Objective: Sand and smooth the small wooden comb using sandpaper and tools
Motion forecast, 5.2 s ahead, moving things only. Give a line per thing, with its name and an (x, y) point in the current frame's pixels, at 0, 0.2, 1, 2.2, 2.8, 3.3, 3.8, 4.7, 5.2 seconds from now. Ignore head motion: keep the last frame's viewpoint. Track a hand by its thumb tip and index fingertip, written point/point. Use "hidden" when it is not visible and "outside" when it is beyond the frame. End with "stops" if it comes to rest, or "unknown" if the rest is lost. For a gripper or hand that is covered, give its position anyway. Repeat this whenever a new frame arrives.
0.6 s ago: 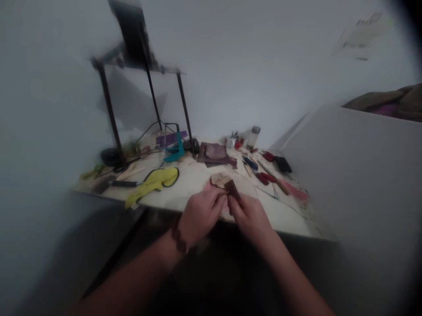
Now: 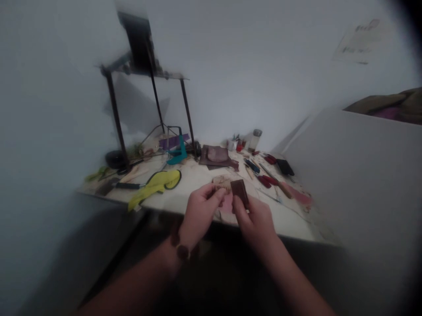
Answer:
small wooden comb: (223, 187) (223, 186) (216, 176) (220, 187) (220, 184) (221, 185) (213, 173) (213, 171) (226, 183)
small folded brown sandpaper: (239, 191) (237, 190) (233, 195) (231, 192) (231, 184) (229, 183) (230, 197) (221, 197) (242, 179)
left hand: (224, 190)/(225, 197) (225, 191)/(227, 197) (213, 179)/(216, 178) (219, 190)/(224, 187) (220, 187)/(226, 183) (221, 191)/(225, 188) (210, 176)/(214, 177) (209, 175)/(213, 176) (222, 180)/(228, 177)
right hand: (237, 197)/(235, 210) (234, 196)/(233, 205) (231, 201)/(225, 202) (229, 202)/(223, 201) (229, 189)/(228, 198) (227, 188)/(224, 192) (227, 202)/(221, 196) (222, 199)/(215, 193) (237, 184)/(233, 195)

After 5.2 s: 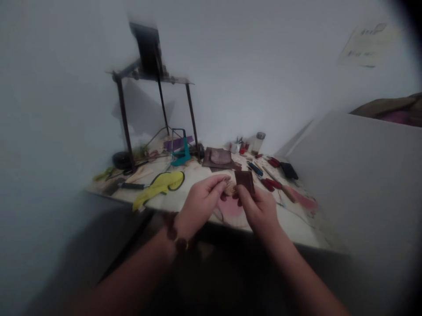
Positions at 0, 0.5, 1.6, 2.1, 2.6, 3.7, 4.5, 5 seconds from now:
small folded brown sandpaper: (245, 182) (241, 188) (235, 198) (240, 195) (247, 201) (278, 191) (264, 176) (243, 203)
left hand: (225, 182)/(231, 179) (229, 189)/(233, 179) (222, 190)/(229, 181) (233, 197)/(237, 190) (221, 191)/(225, 181) (232, 196)/(235, 179) (229, 193)/(235, 194) (232, 198)/(238, 196)
right hand: (240, 187)/(236, 197) (236, 193)/(229, 204) (241, 204)/(231, 202) (241, 198)/(228, 194) (245, 203)/(237, 205) (260, 195)/(250, 186) (257, 184)/(249, 189) (241, 211)/(242, 224)

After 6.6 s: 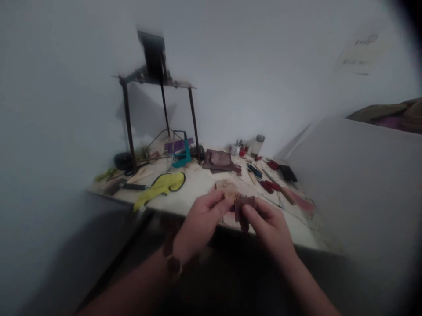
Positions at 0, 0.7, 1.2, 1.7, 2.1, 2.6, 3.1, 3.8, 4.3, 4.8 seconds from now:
small wooden comb: (231, 197) (231, 201) (230, 206) (235, 211) (239, 215) (238, 202) (228, 193) (234, 204) (231, 208) (227, 197)
small folded brown sandpaper: (245, 207) (246, 206) (243, 209) (247, 204) (251, 192) (250, 200) (254, 198) (245, 198) (244, 209) (255, 217)
left hand: (232, 197)/(234, 211) (231, 199)/(237, 202) (232, 201)/(238, 205) (237, 207)/(241, 201) (240, 207)/(244, 204) (234, 199)/(239, 195) (228, 191)/(232, 200) (236, 205)/(238, 216) (233, 203)/(234, 215) (226, 194)/(230, 200)
right hand: (242, 205)/(241, 221) (244, 205)/(240, 215) (241, 208)/(236, 219) (245, 202)/(244, 215) (251, 193)/(253, 208) (246, 197)/(244, 201) (250, 196)/(247, 203) (243, 199)/(250, 210) (241, 203)/(250, 215) (251, 214)/(259, 225)

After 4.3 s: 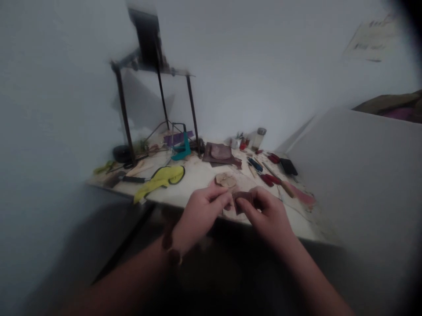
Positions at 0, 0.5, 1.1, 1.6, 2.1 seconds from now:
small wooden comb: (229, 199) (225, 189) (227, 187) (215, 173) (217, 162)
small folded brown sandpaper: (242, 201) (253, 208) (256, 202) (236, 176) (249, 167)
left hand: (231, 194)/(232, 206) (224, 186)/(228, 191) (229, 183)/(232, 187) (217, 170)/(216, 174) (220, 161)/(219, 162)
right hand: (239, 195)/(248, 207) (249, 205)/(257, 216) (255, 200)/(253, 197) (235, 176)/(233, 176) (248, 163)/(246, 164)

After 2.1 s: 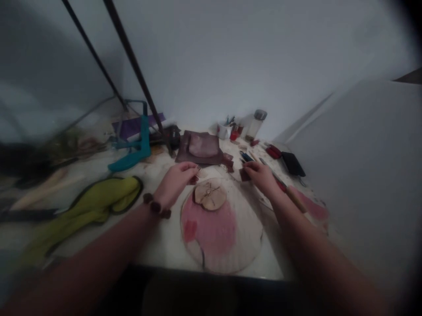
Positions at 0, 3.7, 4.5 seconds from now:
round wood slice: (210, 195) (204, 195) (269, 192)
round pink-stained mat: (221, 225) (221, 225) (229, 250)
large dark brown sandpaper sheet: (200, 147) (131, 213) (90, 275)
left hand: (201, 170)/(200, 171) (138, 223)/(138, 226) (209, 310)/(225, 302)
right hand: (244, 168)/(241, 169) (203, 214)/(212, 196) (262, 206)/(272, 197)

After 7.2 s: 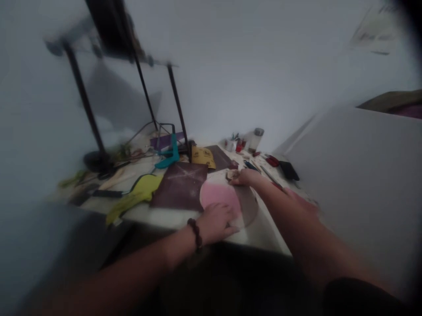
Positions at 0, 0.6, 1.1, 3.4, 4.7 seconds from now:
round wood slice: (233, 176) (248, 180) stops
round pink-stained mat: (228, 198) (225, 197) (228, 198) hidden (224, 217)
large dark brown sandpaper sheet: (181, 185) (181, 185) (181, 185) hidden (220, 194)
left hand: (240, 232)/(240, 218) (214, 220)/(218, 210) (215, 225)/(219, 214) unknown
right hand: (228, 185)/(239, 178) (222, 197)/(226, 198) (232, 178)/(232, 172) (250, 222)/(244, 218) (246, 217)/(240, 214)

